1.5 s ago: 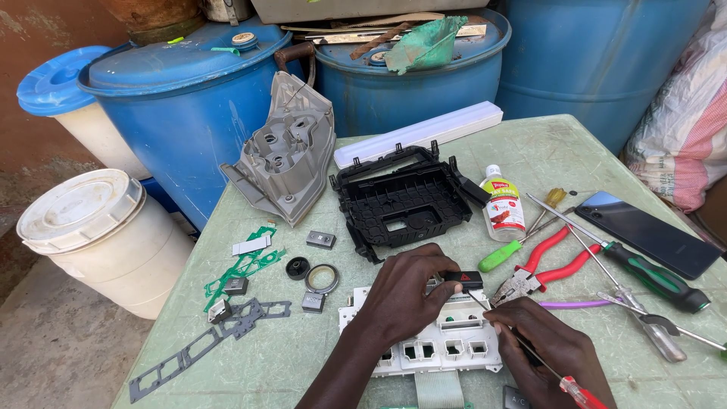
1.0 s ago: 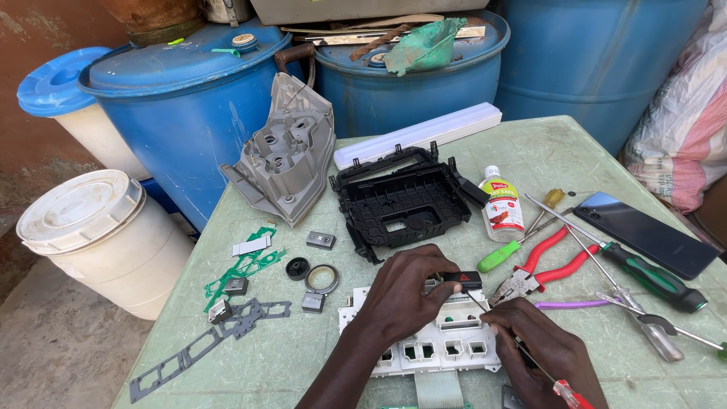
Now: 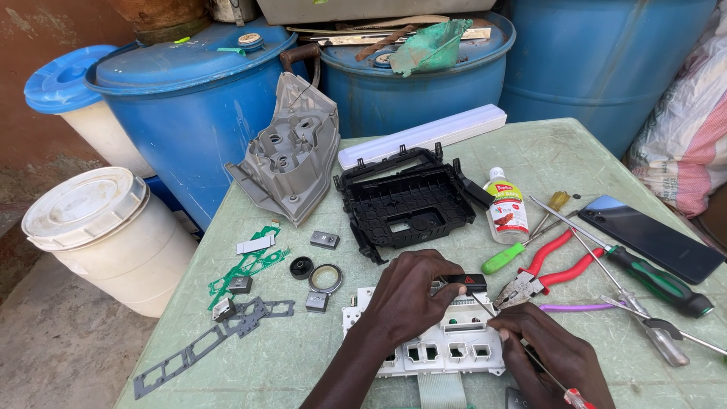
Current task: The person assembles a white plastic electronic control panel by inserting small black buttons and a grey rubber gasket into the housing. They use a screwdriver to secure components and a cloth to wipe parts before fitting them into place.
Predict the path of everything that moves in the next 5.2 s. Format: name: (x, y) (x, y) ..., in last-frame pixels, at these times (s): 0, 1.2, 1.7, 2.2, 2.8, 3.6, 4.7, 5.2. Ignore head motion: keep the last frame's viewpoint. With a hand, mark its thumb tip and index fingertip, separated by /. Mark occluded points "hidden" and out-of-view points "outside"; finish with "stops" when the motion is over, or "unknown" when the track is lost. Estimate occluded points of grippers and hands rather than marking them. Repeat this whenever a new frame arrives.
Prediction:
red-handled screwdriver: (548, 373) (566, 381) (609, 293) (532, 328) (524, 333) (510, 342) stops
black hazard button with red triangle: (467, 282) (472, 274) (480, 260) (406, 244) (355, 282) (315, 329) stops
black AUTO button: hidden hidden hidden (415, 287) (415, 287) (415, 287) (403, 262) (391, 279)
small black curved button: hidden hidden hidden hidden (534, 310) (330, 296) (326, 306) (326, 306)
white plastic control panel housing: (425, 334) (424, 332) (424, 332) (424, 332) (424, 332) (424, 332) (416, 341) (412, 342)
left hand: (461, 287)/(465, 275) (467, 279)/(468, 272) (474, 271)/(475, 248) (402, 253)/(403, 236) (344, 293)/(349, 276) (306, 341)/(309, 320) (391, 377)/(379, 334) (394, 372)/(381, 331)
right hand: (506, 335)/(490, 327) (521, 335)/(503, 331) (551, 327)/(620, 362) (538, 345)/(569, 362) (498, 312)/(488, 297) (333, 304)/(311, 284) (401, 266)/(386, 244) (389, 296)/(370, 283)

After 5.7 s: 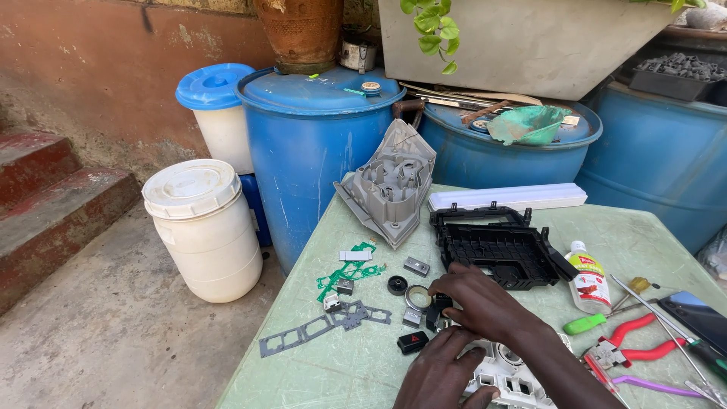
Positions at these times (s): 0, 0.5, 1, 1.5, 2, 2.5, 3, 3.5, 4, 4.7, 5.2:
white plastic control panel housing: (513, 369) (520, 365) (548, 383) (558, 381) (563, 392) stops
long grey rubber gasket: (324, 324) (324, 324) (324, 324) (324, 324) (324, 324) (336, 316) (342, 320) (356, 316) (405, 343) (553, 381) (534, 360)
left hand: (495, 393)/(484, 352) (497, 392)/(488, 350) (513, 398)/(499, 369) (502, 378)/(499, 369) (341, 295)/(354, 284) (325, 331)/(327, 330) (335, 328)/(338, 328) (346, 306)/(349, 311) (411, 309)/(409, 321) outside/(548, 383) (534, 353)/(557, 372)
right hand: (449, 315)/(433, 298) (547, 332)/(531, 311) (567, 368)/(546, 341) (580, 373)/(552, 351) (552, 365)/(540, 337) (589, 353)/(573, 325) (618, 351)/(604, 320) (614, 352)/(602, 321) (569, 353)/(555, 317) (556, 376)/(555, 376) (617, 384)/(600, 327)

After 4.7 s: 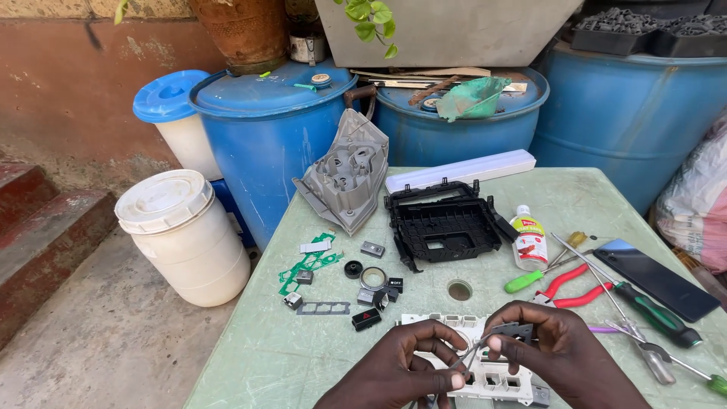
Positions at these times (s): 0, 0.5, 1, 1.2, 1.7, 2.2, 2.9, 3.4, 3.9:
long grey rubber gasket: (479, 347) (463, 330) (453, 344) (478, 364) (510, 348) (514, 333) (508, 339) (501, 343) (500, 341)
pink cloth: hidden outside outside outside outside (553, 388) (547, 396) (540, 404) (543, 372)
left hand: (465, 378)/(468, 350) (459, 324)/(480, 339) (451, 339)/(476, 329) (468, 345)/(490, 343) (525, 356)/(523, 344) (527, 324)/(526, 332) (504, 321)/(509, 318) (493, 322)/(502, 307) (490, 288)/(511, 295)
right hand: (486, 341)/(486, 341) (528, 342)/(517, 293) outside outside (524, 389)/(522, 366) (534, 356)/(527, 340) (530, 397)/(524, 385) outside/(517, 386) (526, 350)/(518, 330)

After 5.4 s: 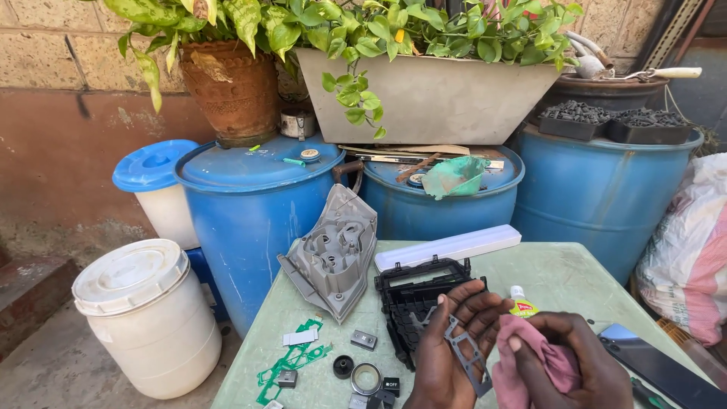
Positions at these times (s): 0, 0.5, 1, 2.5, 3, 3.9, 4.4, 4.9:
long grey rubber gasket: (463, 350) (462, 338) (462, 353) (541, 348) (476, 395) outside outside outside
pink cloth: (532, 361) (510, 375) (545, 399) hidden outside stops
left hand: (443, 294)/(478, 286) (447, 303)/(488, 291) (422, 292)/(461, 276) (507, 329)/(506, 328) (421, 372)/(426, 369) (400, 404)/(408, 397) (404, 408)/(413, 407) outside
right hand: (518, 339)/(522, 321) (496, 355)/(487, 354) (529, 406)/(523, 406) (595, 337)/(580, 318) (542, 402)/(541, 399) outside outside outside

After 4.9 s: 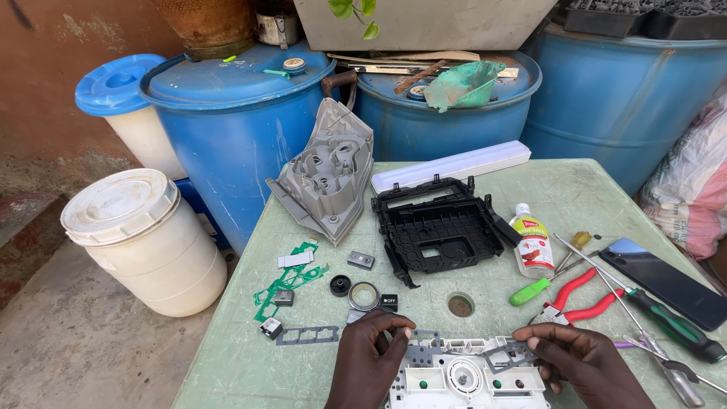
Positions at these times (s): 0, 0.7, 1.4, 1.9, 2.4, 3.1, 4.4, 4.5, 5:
long grey rubber gasket: (468, 352) (464, 348) (469, 350) (464, 347) (457, 341) (458, 337) outside stops
left hand: (409, 331)/(419, 329) (400, 326)/(405, 315) (402, 337)/(415, 338) (399, 336)/(411, 334) (386, 332)/(403, 329) (379, 329)/(404, 321) (408, 400)/(403, 377) (406, 400)/(403, 377) (405, 408)/(402, 376)
right hand: (531, 345)/(514, 338) (534, 342)/(517, 333) (538, 341)/(523, 317) (535, 344)/(524, 327) (520, 339)/(514, 324) (522, 335)/(515, 319) (547, 401)/(533, 377) (548, 397)/(535, 374) (544, 395)/(535, 374)

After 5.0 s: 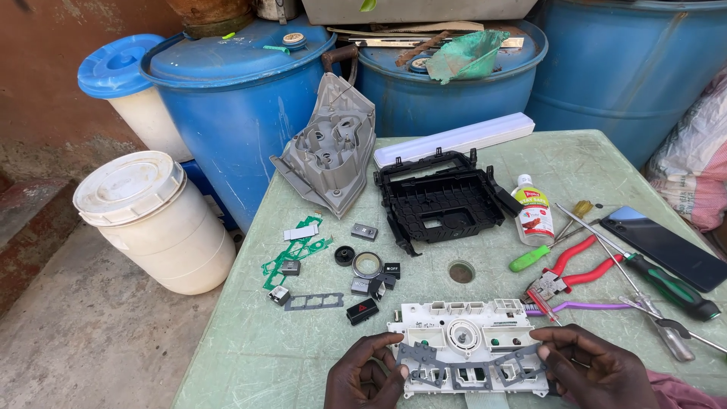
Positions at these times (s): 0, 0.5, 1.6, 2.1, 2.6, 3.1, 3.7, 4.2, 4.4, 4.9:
left hand: (408, 366)/(405, 338) (408, 367)/(407, 353) (403, 366)/(405, 361) (405, 363)/(405, 366) (404, 355)/(405, 362) (468, 394)/(470, 367) (469, 392)/(466, 361) (469, 392)/(465, 361) (474, 393)/(472, 369) (483, 387)/(478, 366)
right hand: (541, 355)/(532, 336) (543, 355)/(533, 335) (541, 348)/(530, 333) (543, 345)/(533, 332) (537, 339)/(529, 326) (538, 340)/(529, 328) (536, 338)/(530, 322) (534, 334)/(525, 321) (535, 338)/(525, 321) (540, 343)/(531, 326)

